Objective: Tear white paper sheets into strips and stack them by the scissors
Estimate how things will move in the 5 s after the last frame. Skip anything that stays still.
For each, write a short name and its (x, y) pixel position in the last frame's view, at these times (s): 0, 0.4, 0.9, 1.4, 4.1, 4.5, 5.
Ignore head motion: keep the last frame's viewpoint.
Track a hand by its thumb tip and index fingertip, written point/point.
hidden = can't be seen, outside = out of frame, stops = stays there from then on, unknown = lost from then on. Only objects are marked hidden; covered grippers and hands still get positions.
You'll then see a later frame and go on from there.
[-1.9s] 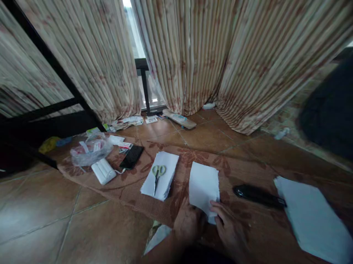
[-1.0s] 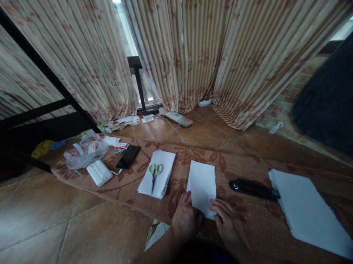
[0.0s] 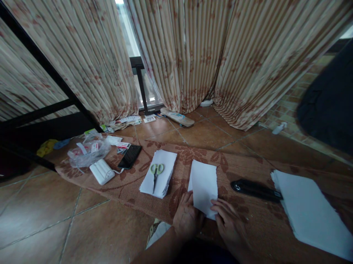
small bundle of white paper sheets: (204, 188) (203, 189) (203, 188) (203, 189) (204, 180) (203, 186) (205, 187)
left hand: (204, 212)/(205, 207) (204, 212)/(205, 208) (204, 211)/(205, 208) (200, 210)/(205, 199) (207, 213)/(205, 205) (202, 214)/(204, 214) (202, 213)/(205, 216)
right hand: (218, 214)/(210, 211) (218, 214)/(211, 211) (218, 215)/(210, 211) (220, 215)/(210, 210) (190, 193)/(185, 193) (214, 208)/(208, 207) (217, 210)/(209, 210)

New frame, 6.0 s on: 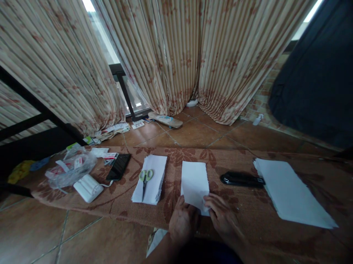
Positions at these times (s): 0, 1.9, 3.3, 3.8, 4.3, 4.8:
small bundle of white paper sheets: (195, 186) (200, 193) (211, 194) (214, 194) (217, 194) (217, 194)
left hand: (196, 214)/(199, 215) (201, 198)/(197, 191) (211, 190)/(211, 195) unknown
right hand: (212, 209)/(204, 208) (215, 194)/(208, 188) (226, 193)/(222, 189) (234, 160)/(230, 159) (230, 163)/(226, 163) (230, 166)/(226, 166)

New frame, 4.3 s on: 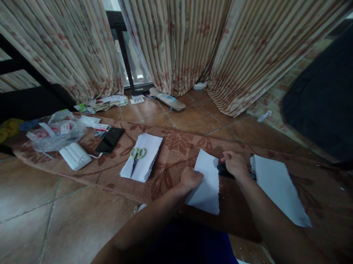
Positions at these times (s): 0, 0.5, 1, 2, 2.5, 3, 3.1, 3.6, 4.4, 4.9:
small bundle of white paper sheets: (206, 182) (206, 182) (205, 181) (200, 164) (205, 153) (208, 152) (209, 152) (210, 151) (209, 153) (199, 149)
left hand: (201, 177)/(200, 180) (201, 177)/(199, 179) (201, 176)/(200, 180) (204, 185)/(201, 186) (202, 171)/(201, 170) (203, 168)/(201, 168) (204, 168)/(202, 167) (204, 167)/(203, 166) (203, 167)/(202, 169) (199, 166)/(198, 165)
right hand: (226, 155)/(221, 154) (225, 157)/(221, 156) (240, 152)/(234, 149) (214, 186)/(208, 183) (247, 167)/(242, 164) (228, 155)/(223, 156) (228, 155)/(223, 156) (227, 156)/(223, 157) (224, 155)/(222, 156) (235, 167)/(228, 166)

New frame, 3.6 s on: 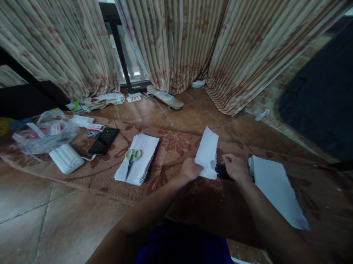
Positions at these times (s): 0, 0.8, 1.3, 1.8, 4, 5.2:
small bundle of white paper sheets: (207, 153) (207, 154) (197, 150) (242, 165) (270, 188) (270, 188)
left hand: (202, 169)/(200, 168) (200, 169)/(199, 171) (196, 169)/(195, 167) (225, 194)/(221, 189) (152, 192)/(153, 189) (134, 192)/(137, 185)
right hand: (225, 158)/(221, 158) (222, 157)/(219, 158) (233, 170)/(226, 168) (264, 194)/(255, 195) unknown

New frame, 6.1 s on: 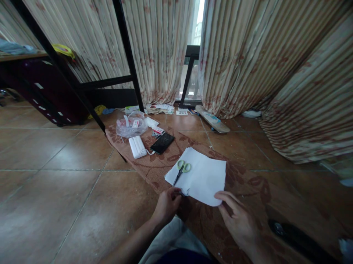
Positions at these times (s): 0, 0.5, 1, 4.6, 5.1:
white paper sheet with torn edge: (206, 180) (228, 200) (231, 198) (237, 196) hidden
white paper sheet with torn edge: hidden (188, 169) (188, 169) (201, 172) (229, 198)
left hand: (179, 198)/(182, 192) (211, 214)/(216, 210) (225, 224)/(234, 224) unknown
right hand: (220, 203)/(213, 199) (241, 233)/(231, 228) (243, 237)/(229, 227) (211, 192)/(202, 187) (241, 233)/(232, 225)

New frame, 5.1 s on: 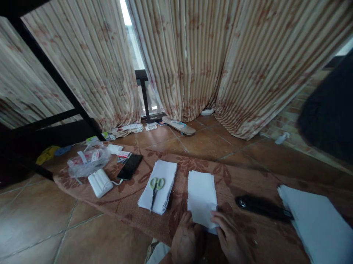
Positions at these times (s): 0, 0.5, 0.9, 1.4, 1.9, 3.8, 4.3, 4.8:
white paper sheet with torn edge: (159, 186) (159, 186) (159, 186) (159, 186) (159, 186) (159, 186) (160, 186) (171, 187)
left hand: (202, 232)/(205, 233) (200, 230)/(206, 233) (200, 230)/(208, 231) (200, 231)/(208, 230) (192, 223)/(195, 207) unknown
right hand: (219, 227)/(210, 223) (220, 228)/(209, 226) (218, 227)/(209, 226) (220, 231)/(209, 223) (216, 228)/(209, 221) (165, 205)/(162, 209) (160, 198)/(158, 202) (185, 206)/(177, 205)

